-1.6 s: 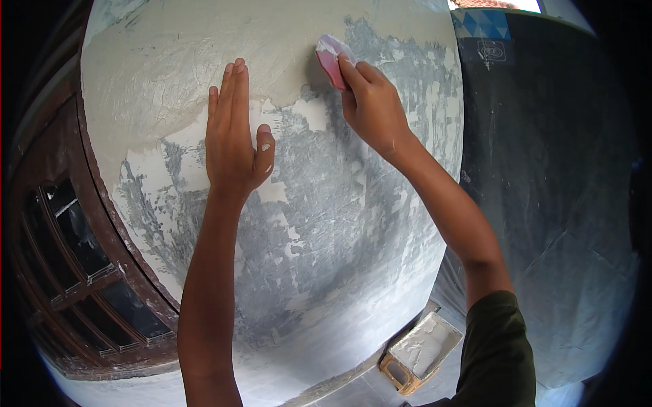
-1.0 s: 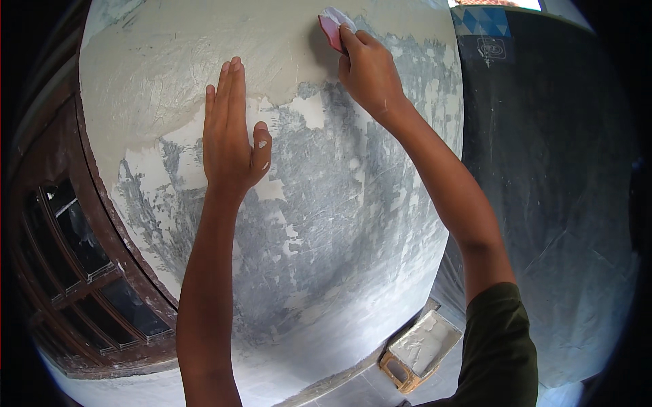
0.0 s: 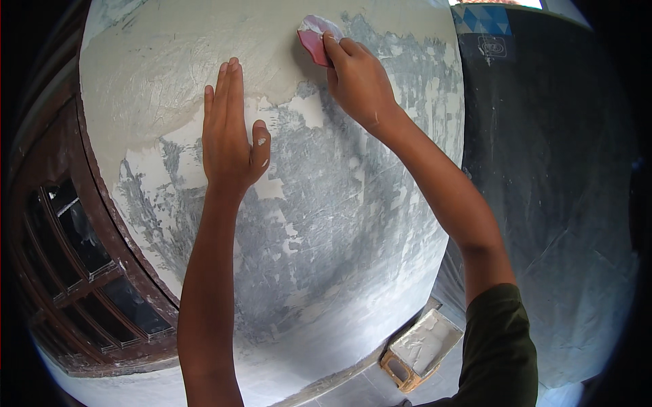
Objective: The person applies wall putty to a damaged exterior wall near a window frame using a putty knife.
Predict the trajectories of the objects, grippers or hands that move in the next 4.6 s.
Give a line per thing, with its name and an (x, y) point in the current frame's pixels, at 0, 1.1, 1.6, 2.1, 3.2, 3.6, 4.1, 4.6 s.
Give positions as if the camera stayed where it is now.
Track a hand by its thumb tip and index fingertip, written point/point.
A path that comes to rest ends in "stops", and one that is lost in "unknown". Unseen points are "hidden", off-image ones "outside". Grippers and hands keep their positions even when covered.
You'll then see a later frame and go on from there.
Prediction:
pink plastic putty knife: (318, 39) (318, 58) (310, 67) (338, 50) (335, 79) (336, 40) (332, 38) (344, 23)
right hand: (336, 68)/(325, 36) (336, 84)/(324, 53) (329, 94)/(319, 62) (352, 75)/(344, 48) (347, 107)/(341, 78) (350, 66)/(344, 39) (346, 70)/(342, 43) (352, 58)/(345, 33)

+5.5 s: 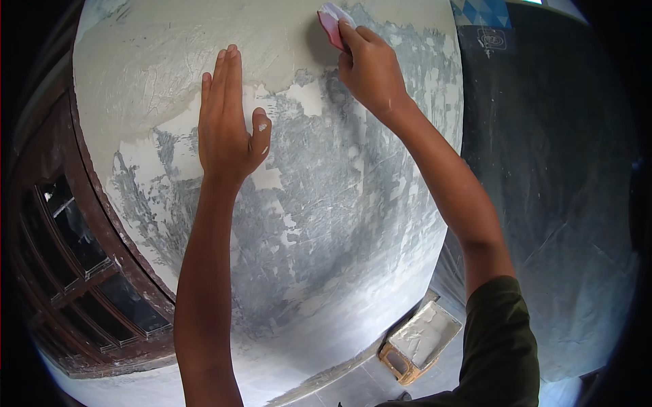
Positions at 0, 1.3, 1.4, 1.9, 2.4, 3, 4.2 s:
pink plastic putty knife: (334, 24) (292, 99) (294, 80) (297, 86) (309, 87) (336, 36) (300, 103)
right hand: (347, 54)/(343, 33) (311, 126)/(297, 95) (315, 114)/(301, 76) (319, 117)/(301, 84) (327, 121)/(318, 88) (345, 66)/(339, 39) (321, 130)/(311, 98)

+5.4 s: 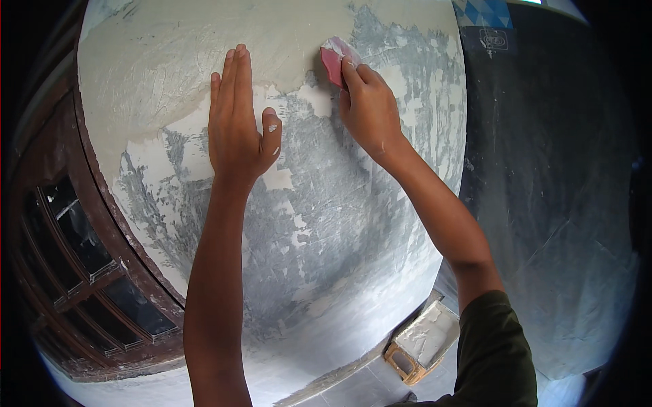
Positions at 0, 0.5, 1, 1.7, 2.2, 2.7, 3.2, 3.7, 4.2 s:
pink plastic putty knife: (337, 60) (333, 63) (323, 84) (298, 130) (311, 100) (324, 82) (325, 75) (336, 54) (327, 64)
right hand: (347, 97)/(344, 65) (346, 96)/(345, 66) (334, 114)/(331, 80) (319, 160)/(304, 123) (325, 134)/(313, 102) (336, 117)/(332, 81) (337, 111)/(333, 75) (346, 87)/(344, 54) (341, 95)/(335, 62)

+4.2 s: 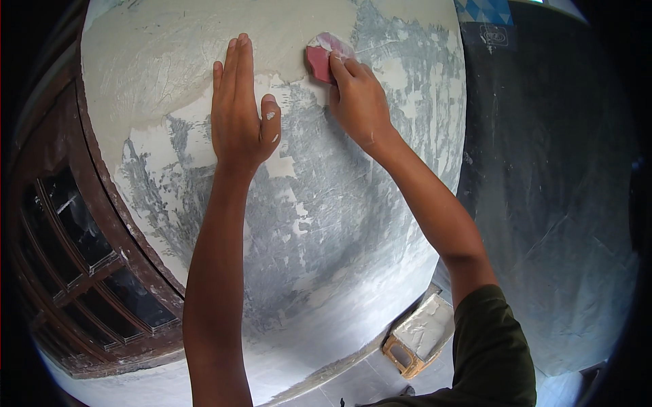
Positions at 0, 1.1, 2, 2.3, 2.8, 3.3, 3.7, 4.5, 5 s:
pink plastic putty knife: (326, 56) (339, 55) (330, 43) (318, 66) (328, 55) (348, 21) (320, 83) (391, 184) (444, 249)
right hand: (340, 86)/(334, 53) (350, 80)/(344, 54) (338, 69)/(335, 43) (329, 101)/(325, 63) (337, 95)/(334, 56) (361, 49)/(354, 22) (338, 117)/(325, 84) (400, 192)/(391, 190) (450, 253)/(444, 252)

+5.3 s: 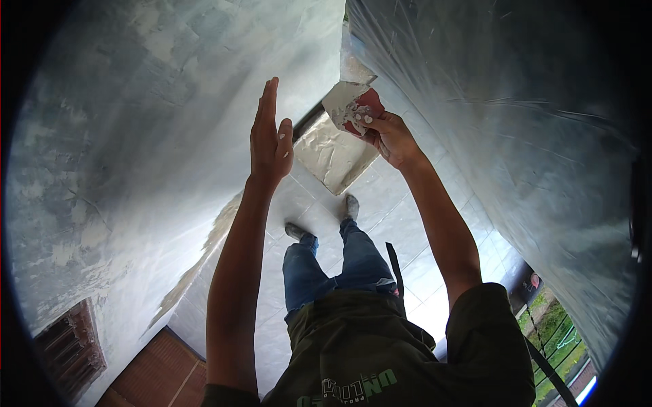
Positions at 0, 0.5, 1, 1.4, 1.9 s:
pink plastic putty knife: (352, 109) (361, 159) (364, 182) (378, 195) (396, 207)
left hand: (286, 119)/(272, 80) (323, 163)/(315, 143) (320, 178)/(311, 163) (325, 177)/(316, 160) (321, 183)/(312, 165)
right hand: (358, 116)/(353, 112) (367, 169)/(366, 166) (372, 189)/(366, 182) (381, 201)/(381, 199) (398, 207)/(396, 209)

